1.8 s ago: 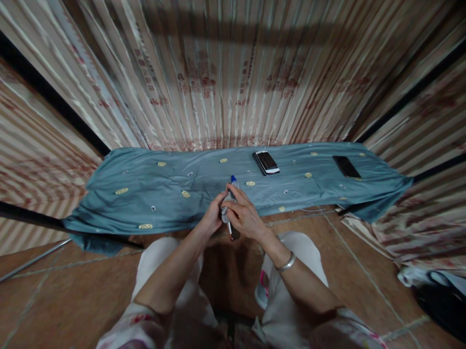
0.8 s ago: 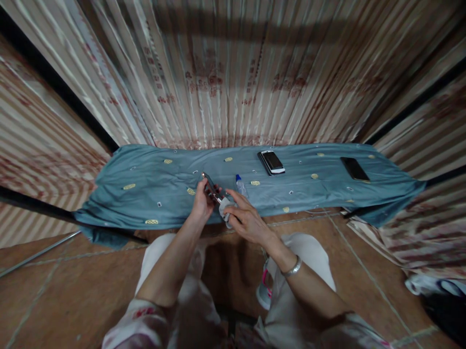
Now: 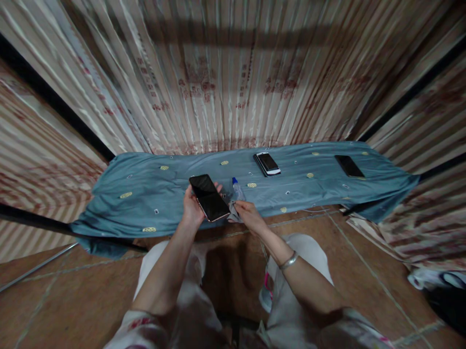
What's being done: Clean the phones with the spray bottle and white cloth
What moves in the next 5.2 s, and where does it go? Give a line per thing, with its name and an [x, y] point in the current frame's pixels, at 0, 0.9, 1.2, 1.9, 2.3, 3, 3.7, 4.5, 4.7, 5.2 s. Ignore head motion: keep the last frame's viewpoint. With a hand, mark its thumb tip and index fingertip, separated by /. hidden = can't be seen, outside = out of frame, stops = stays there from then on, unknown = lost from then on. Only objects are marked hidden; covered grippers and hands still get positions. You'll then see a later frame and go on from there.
flip phone with checkered case: [209, 198] [216, 194] [221, 195] [230, 199] [236, 206] [228, 200] [224, 201] [222, 197] [218, 195] [223, 198]
small white cloth: [234, 209] [239, 213] [245, 210] [246, 207] [247, 208] [248, 194] [228, 198] [228, 194] [222, 200] [220, 203]
left hand: [193, 183]/[209, 178] [202, 179]/[218, 179] [209, 181]/[221, 181] [225, 192]/[228, 186] [236, 206]/[240, 195] [221, 191]/[233, 193] [214, 191]/[230, 193] [210, 188]/[226, 190] [203, 186]/[222, 192] [214, 188]/[227, 192]
right hand: [231, 203]/[229, 208] [229, 202]/[233, 205] [237, 198]/[237, 202] [241, 194]/[237, 200] [240, 194]/[241, 200] [254, 183]/[247, 186] [228, 209]/[225, 187] [233, 207]/[226, 189] [228, 211]/[217, 196] [226, 208]/[212, 197]

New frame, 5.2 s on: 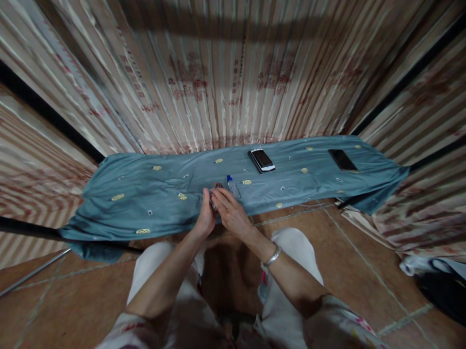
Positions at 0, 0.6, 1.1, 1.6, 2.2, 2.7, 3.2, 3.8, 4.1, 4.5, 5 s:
small white cloth: [214, 202] [223, 188] [232, 189] [228, 193] [219, 196] [210, 200] [226, 190] [225, 196] [221, 198] [226, 194] [229, 193]
left hand: [207, 187]/[220, 191] [224, 193]/[227, 195] [216, 190]/[225, 190] [205, 188]/[219, 188] [200, 185]/[210, 184] [204, 188]/[213, 190] [207, 185]/[220, 183] [219, 189]/[226, 191] [217, 188]/[223, 189] [212, 184]/[220, 184] [214, 186]/[225, 186]
right hand: [219, 207]/[205, 196] [232, 196]/[220, 184] [232, 191]/[224, 184] [228, 195]/[221, 184] [223, 202]/[215, 195] [217, 207]/[207, 198] [232, 195]/[222, 187] [229, 198]/[219, 188] [227, 200]/[215, 192] [231, 199]/[220, 192] [233, 196]/[225, 188]

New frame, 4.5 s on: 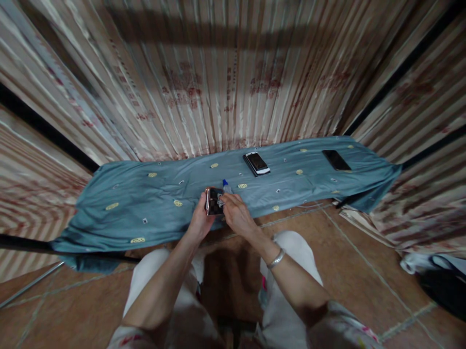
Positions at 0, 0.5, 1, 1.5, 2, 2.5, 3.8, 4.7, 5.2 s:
flip phone with checkered case: [215, 202] [218, 203] [218, 204] [217, 206] [215, 199] [220, 202] [217, 203] [218, 201] [208, 195]
small white cloth: [221, 200] [224, 198] [222, 197] [218, 201] [221, 197] [225, 196] [226, 195] [229, 194] [223, 207]
left hand: [206, 190]/[215, 190] [209, 192]/[219, 192] [210, 195]/[220, 193] [212, 194]/[220, 196] [206, 188]/[215, 190] [211, 190]/[222, 192] [211, 188]/[223, 194] [217, 192]/[219, 192] [203, 186]/[209, 187]
right hand: [225, 205]/[215, 197] [228, 201]/[220, 194] [227, 201]/[218, 193] [223, 204]/[212, 195] [225, 204]/[217, 195] [229, 200]/[221, 191] [229, 201]/[217, 189] [229, 193]/[228, 200] [220, 196]/[218, 201]

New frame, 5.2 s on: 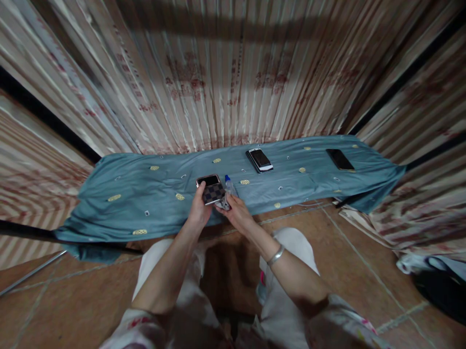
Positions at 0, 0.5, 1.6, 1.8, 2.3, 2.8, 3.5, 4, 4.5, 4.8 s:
flip phone with checkered case: [210, 189] [225, 190] [222, 195] [222, 194] [225, 196] [226, 190] [226, 186] [226, 191] [226, 195] [226, 196]
small white cloth: [225, 202] [241, 193] [232, 195] [232, 195] [234, 189] [224, 194] [233, 189] [234, 188] [232, 187] [231, 186]
left hand: [206, 180]/[212, 182] [235, 205]/[211, 172] [225, 204]/[222, 184] [229, 204]/[222, 185] [228, 186]/[229, 192] [218, 179]/[229, 188] [215, 175]/[232, 182] [218, 181]/[234, 186] [220, 181]/[234, 184] [221, 184]/[234, 185]
right hand: [223, 191]/[221, 195] [235, 185]/[235, 190] [227, 198]/[231, 204] [228, 198]/[231, 205] [231, 194]/[226, 182] [227, 206]/[220, 186] [235, 201]/[229, 183] [237, 197]/[231, 182] [235, 197]/[228, 180] [233, 197]/[227, 179]

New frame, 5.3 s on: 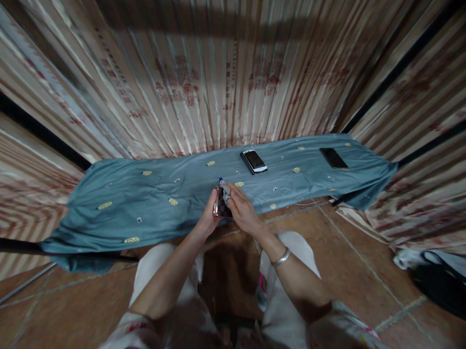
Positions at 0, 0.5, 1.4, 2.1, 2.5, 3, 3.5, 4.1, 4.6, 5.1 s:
flip phone with checkered case: [222, 203] [227, 214] [231, 202] [224, 196] [220, 193] [227, 196] [222, 195] [224, 199] [221, 204] [218, 200]
small white cloth: [226, 191] [233, 197] [239, 191] [235, 195] [232, 197] [241, 190] [234, 198] [242, 194] [241, 203] [233, 203]
left hand: [216, 188]/[228, 190] [224, 194]/[236, 197] [240, 218]/[228, 186] [232, 209]/[217, 187] [228, 203]/[216, 187] [234, 207]/[223, 191] [228, 205]/[220, 191] [229, 208]/[222, 192] [223, 218]/[220, 195] [223, 211]/[217, 195]
right hand: [229, 198]/[220, 183] [227, 199]/[229, 204] [233, 189]/[234, 190] unknown

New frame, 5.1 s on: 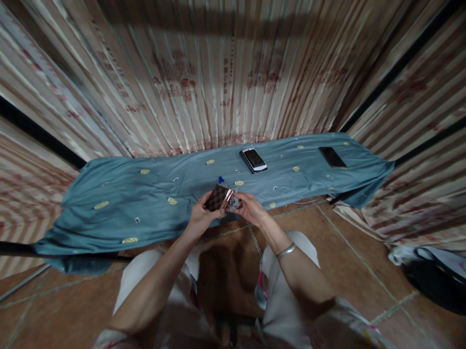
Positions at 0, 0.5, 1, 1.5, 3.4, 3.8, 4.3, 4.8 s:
flip phone with checkered case: [218, 199] [213, 194] [214, 195] [214, 192] [214, 184] [210, 186] [217, 196] [238, 193]
small white cloth: [234, 202] [230, 194] [229, 199] [227, 203] [222, 203] [217, 208] [233, 201] [249, 200]
left hand: [224, 210]/[216, 193] [220, 204]/[209, 189] [222, 206]/[209, 189] [222, 200]/[212, 189] [198, 169]/[204, 169] [192, 170]/[199, 172] [205, 178]/[210, 185] [227, 170]/[236, 183]
right hand: [231, 193]/[230, 196] [230, 186]/[228, 190] [225, 191]/[224, 193] [221, 196]/[220, 196] [219, 192]/[220, 191] [210, 200]/[211, 194] [219, 204]/[223, 196] [233, 203]/[237, 198]

